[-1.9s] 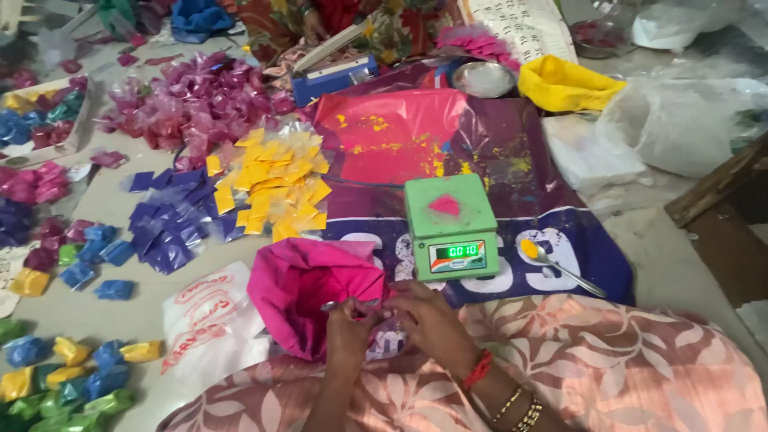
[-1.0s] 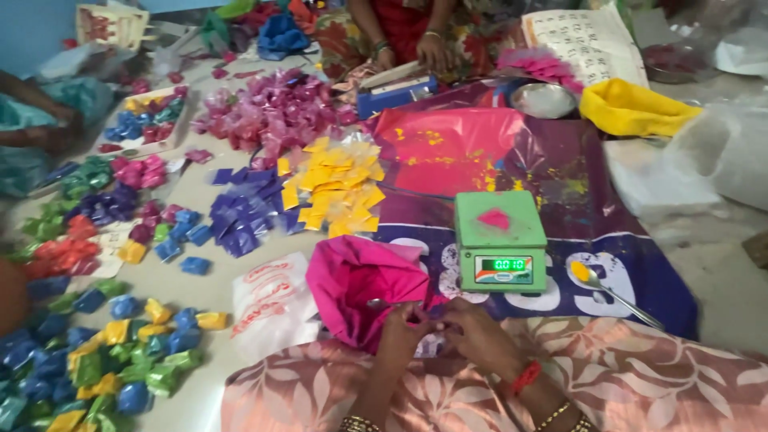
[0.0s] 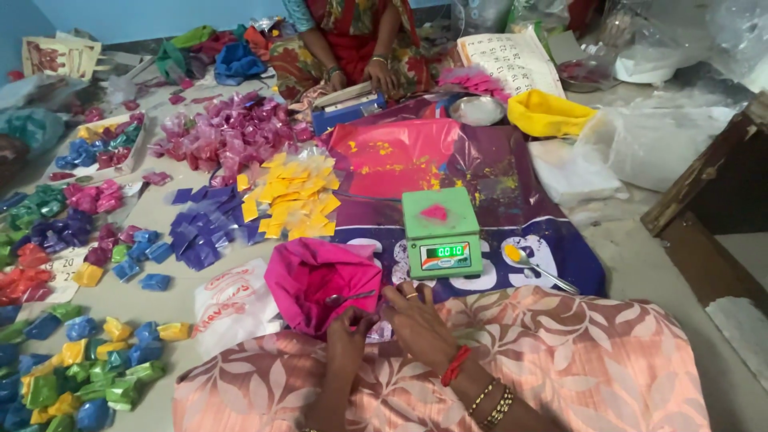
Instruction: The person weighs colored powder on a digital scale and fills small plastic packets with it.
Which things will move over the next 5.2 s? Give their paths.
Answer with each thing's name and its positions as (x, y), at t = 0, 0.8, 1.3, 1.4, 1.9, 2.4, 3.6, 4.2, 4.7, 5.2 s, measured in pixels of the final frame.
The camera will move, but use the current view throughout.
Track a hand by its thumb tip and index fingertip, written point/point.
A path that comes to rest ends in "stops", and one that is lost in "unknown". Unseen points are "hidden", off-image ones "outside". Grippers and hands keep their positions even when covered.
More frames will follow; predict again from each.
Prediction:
small packet of pink powder: (434, 214) (434, 214) (434, 214) (434, 214) (434, 214) (434, 214) (396, 175) (366, 165) (366, 165) hidden
small clear plastic packet: (378, 314) (385, 330) (391, 321) (389, 315) (389, 320) hidden hidden hidden hidden hidden
left hand: (372, 318)/(370, 318) (377, 320)/(377, 316) (389, 316)/(389, 306) (391, 311)/(389, 295) (381, 325)/(389, 311) (383, 328)/(389, 324) (399, 333)/(400, 322) (390, 330)/(394, 312) (391, 333)/(396, 319) (400, 353)/(414, 325)
right hand: (398, 328)/(386, 317) (396, 334)/(392, 322) (402, 337)/(396, 328) (409, 331)/(399, 322) (405, 352)/(402, 344) (405, 341)/(398, 332) (404, 162)/(399, 158) (374, 285)/(363, 279) (412, 352)/(405, 334) unknown

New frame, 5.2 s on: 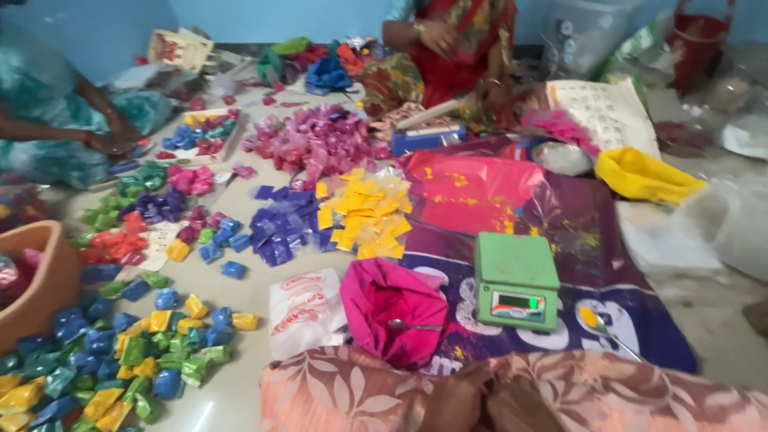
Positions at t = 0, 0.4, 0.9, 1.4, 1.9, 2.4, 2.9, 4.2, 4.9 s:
small clear plastic packet: hidden (480, 385) (470, 368) (462, 354) (355, 317) (367, 312) (365, 311) (385, 308) (385, 306)
steel spoon for pink powder: (414, 326) (414, 326) (414, 326) (414, 326) (414, 326) (426, 324) (407, 319) (428, 283) (406, 283)
left hand: (474, 392)/(492, 366) (499, 425)/(477, 346) (474, 409)/(471, 359) (454, 369)/(445, 334) (379, 324)/(350, 310) (383, 317)/(375, 316) (381, 314)/(371, 312) (402, 321)/(376, 294) (400, 314)/(380, 294)

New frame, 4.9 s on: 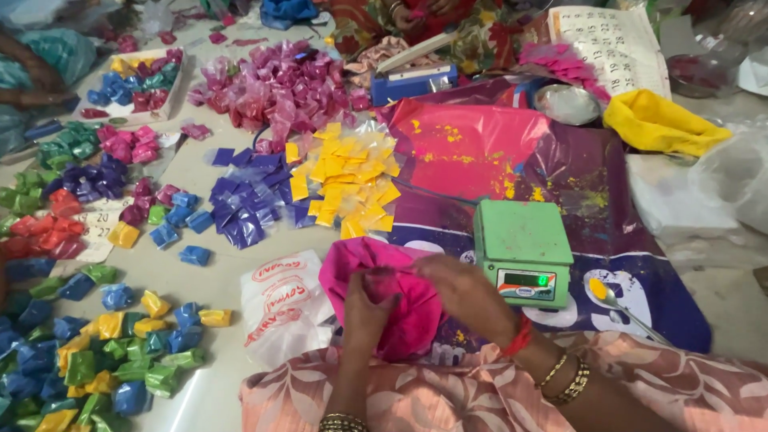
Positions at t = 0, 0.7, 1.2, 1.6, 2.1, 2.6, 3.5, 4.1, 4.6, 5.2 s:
small clear plastic packet: (379, 286) (351, 282) (352, 284) (364, 283) (363, 281) (368, 282) (393, 287) (364, 277) (371, 278) (389, 289)
steel spoon for pink powder: (406, 270) (414, 274) (408, 286) (426, 267) (429, 273) (433, 267) (419, 263) (446, 239) (432, 280) (429, 255)
left hand: (396, 294)/(372, 273) (368, 282)/(352, 274) (372, 285)/(352, 276) (386, 288)/(356, 266) (383, 286)/(354, 268) (387, 290)/(358, 267) (413, 299)/(397, 274) (384, 279)/(375, 268) (363, 271)/(374, 254) (412, 306)/(397, 279)
right hand: (431, 280)/(414, 272) (421, 284)/(412, 272) (426, 292)/(418, 287) (459, 266)/(451, 264) (456, 272)/(447, 270) (465, 267)/(457, 265) (446, 250)/(436, 250) (481, 241)/(472, 238) (461, 281)/(452, 277) (467, 248)/(455, 244)

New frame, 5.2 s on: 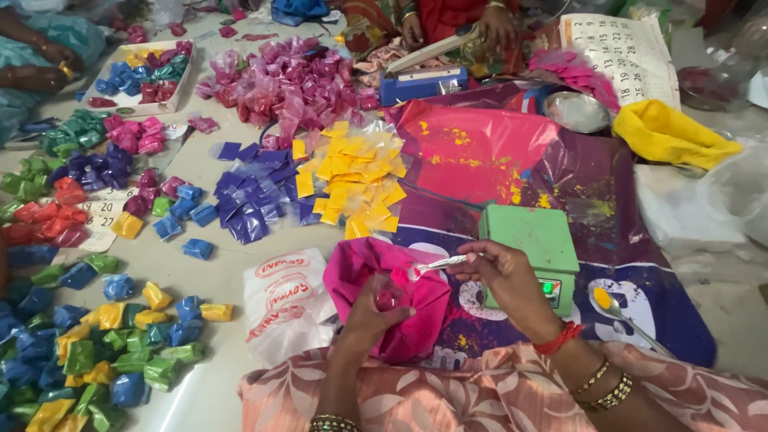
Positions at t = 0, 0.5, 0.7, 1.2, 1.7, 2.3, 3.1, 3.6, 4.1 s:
small clear plastic packet: (390, 294) (391, 293) (394, 290) (393, 290) (394, 291) (392, 287) (397, 293) (423, 303) (519, 217)
steel spoon for pink powder: (434, 265) (435, 265) (431, 271) (440, 266) (441, 269) (425, 267) (417, 281) (432, 279) (444, 277)
left hand: (413, 312)/(398, 284) (415, 313)/(399, 283) (415, 312)/(400, 275) (414, 311)/(400, 276) (414, 312)/(397, 279) (413, 310)/(395, 272) (415, 313)/(410, 275) (441, 329)/(439, 289) (456, 388)/(453, 359)
right hand: (471, 255)/(459, 251) (470, 260)/(459, 255) (468, 264)/(456, 258) (470, 267)/(458, 257) (476, 266)/(464, 260) (468, 271)/(457, 261) (412, 277)/(410, 266) (438, 301)/(434, 292) (528, 218)/(525, 213)

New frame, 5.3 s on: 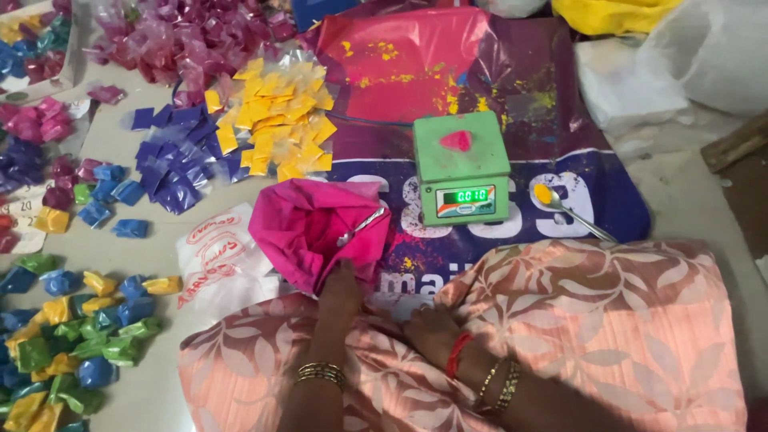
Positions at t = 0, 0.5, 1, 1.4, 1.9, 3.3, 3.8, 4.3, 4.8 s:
small clear plastic packet: hidden hidden (397, 271) (404, 282) (421, 283) (394, 282) (408, 283) (423, 280) (428, 281)
left hand: (361, 285)/(347, 264) (384, 289)/(382, 269) (380, 264)/(381, 261) (398, 282)/(398, 278) (408, 293)/(412, 292) (396, 280)/(403, 279) (406, 284)/(407, 275) (426, 293)/(419, 276) (439, 301)/(414, 261)
right hand: (413, 335)/(412, 334) (407, 332)/(406, 331) (414, 267)/(416, 248) (409, 282)/(405, 273) (427, 262)/(426, 249) (408, 302)/(395, 268) (414, 282)/(403, 270) (436, 267)/(430, 256) (426, 280)/(430, 265)

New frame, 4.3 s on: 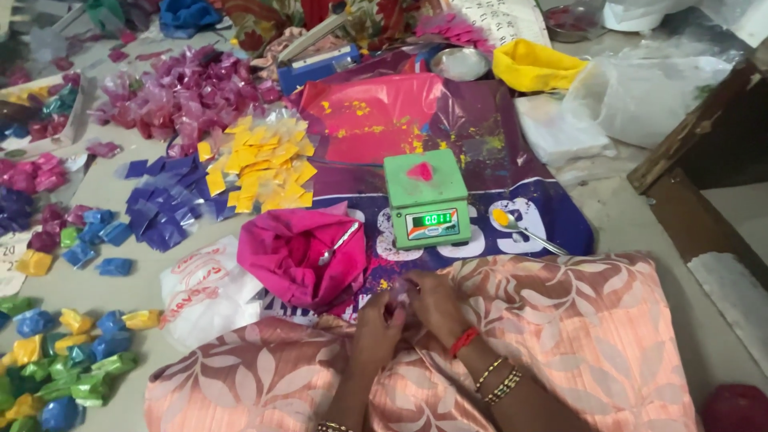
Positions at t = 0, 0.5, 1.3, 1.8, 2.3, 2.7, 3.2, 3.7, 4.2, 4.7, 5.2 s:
small clear plastic packet: (398, 299) (403, 298) (398, 300) (404, 299) (396, 294) (272, 288) (270, 283) (267, 286) (267, 286) (271, 286) (298, 267)
steel spoon for pink powder: (338, 242) (338, 242) (338, 242) (338, 242) (338, 242) (339, 256) (344, 248) (327, 256) (322, 274) (322, 273) (345, 225)
left hand: (402, 310)/(395, 296) (414, 316)/(389, 281) (413, 319)/(391, 275) (407, 312)/(395, 276) (389, 295)/(372, 273) (293, 282)/(280, 275) (292, 280)/(284, 277) (288, 284)/(279, 281) (290, 283)/(283, 281) (291, 285)/(274, 280) (322, 273)/(288, 256)
right hand: (410, 286)/(404, 278) (401, 298)/(404, 285) (400, 307)/(396, 302) (404, 312)/(394, 294) (395, 301)/(388, 281) (355, 254)/(345, 249) (348, 251)/(341, 245) (338, 254)/(327, 248) (334, 269)/(326, 267) (345, 266)/(337, 266) (373, 212)/(366, 215)

